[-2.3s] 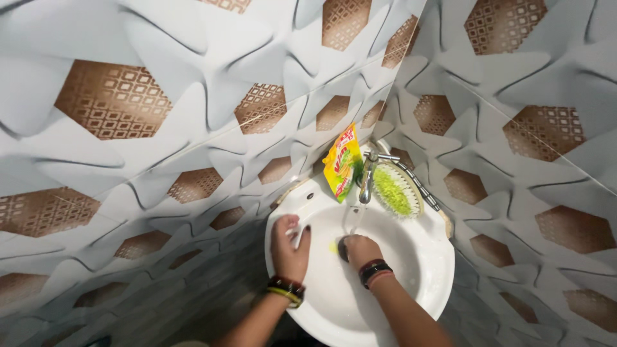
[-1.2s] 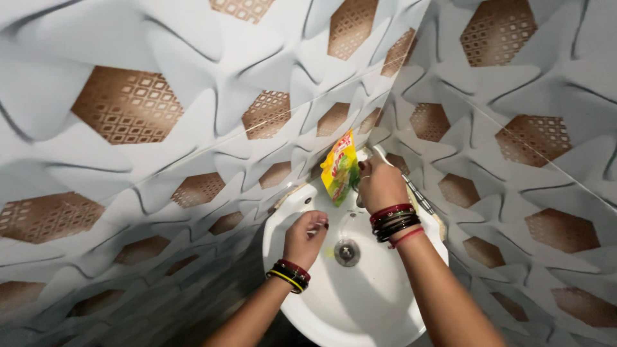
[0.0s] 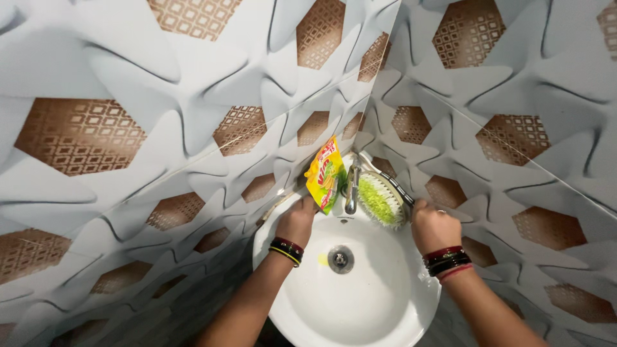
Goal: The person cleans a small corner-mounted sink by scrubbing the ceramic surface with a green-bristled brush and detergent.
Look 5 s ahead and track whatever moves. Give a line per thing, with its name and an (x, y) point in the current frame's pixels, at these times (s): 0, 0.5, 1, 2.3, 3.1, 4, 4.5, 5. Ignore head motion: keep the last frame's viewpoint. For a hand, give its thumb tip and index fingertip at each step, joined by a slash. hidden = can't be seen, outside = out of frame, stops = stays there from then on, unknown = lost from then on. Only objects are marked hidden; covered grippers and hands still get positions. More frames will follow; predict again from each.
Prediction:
toothbrush with dark handle and white head: (400, 190) (402, 197) (410, 218) (352, 333) (347, 284) (317, 313) (343, 276) (313, 303)
left hand: (314, 208)/(309, 207) (317, 226)/(309, 221) (311, 249)/(303, 243) (351, 313)/(348, 315) (307, 300)/(307, 300) (293, 279)/(282, 251) stops
right hand: (421, 211)/(424, 214) (420, 215)/(424, 215) (426, 221)/(428, 218) (367, 345)/(363, 319) (356, 288)/(360, 285) (332, 316)/(331, 311) (349, 286)/(345, 283) (325, 305)/(323, 305)

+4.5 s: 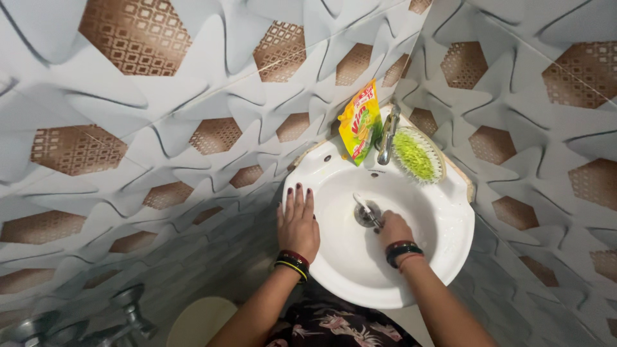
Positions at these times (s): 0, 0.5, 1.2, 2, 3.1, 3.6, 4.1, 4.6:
toothbrush with dark handle and white head: (372, 216) (340, 237) (353, 244) (350, 241) (342, 240) (386, 249) (401, 188) (394, 176)
right hand: (374, 231)/(371, 228) (349, 245)/(347, 245) (368, 245)/(366, 246) (361, 248)/(360, 246) (355, 245)/(357, 244) (397, 251)/(398, 243) (407, 190)/(409, 192) (409, 181)/(412, 184)

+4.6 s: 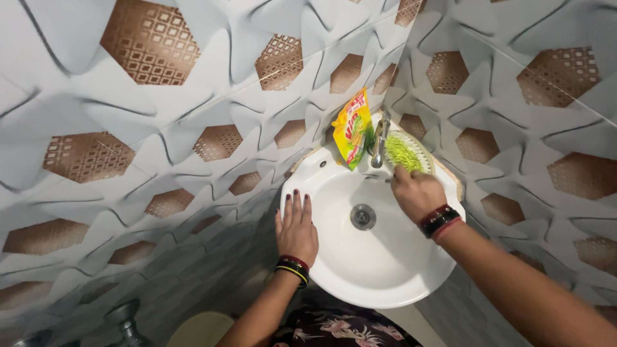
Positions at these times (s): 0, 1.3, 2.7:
toothbrush with dark handle and white head: (388, 180) (410, 192) (445, 255)
right hand: (402, 184)/(405, 187) (426, 196)/(426, 188) (456, 269)/(453, 267)

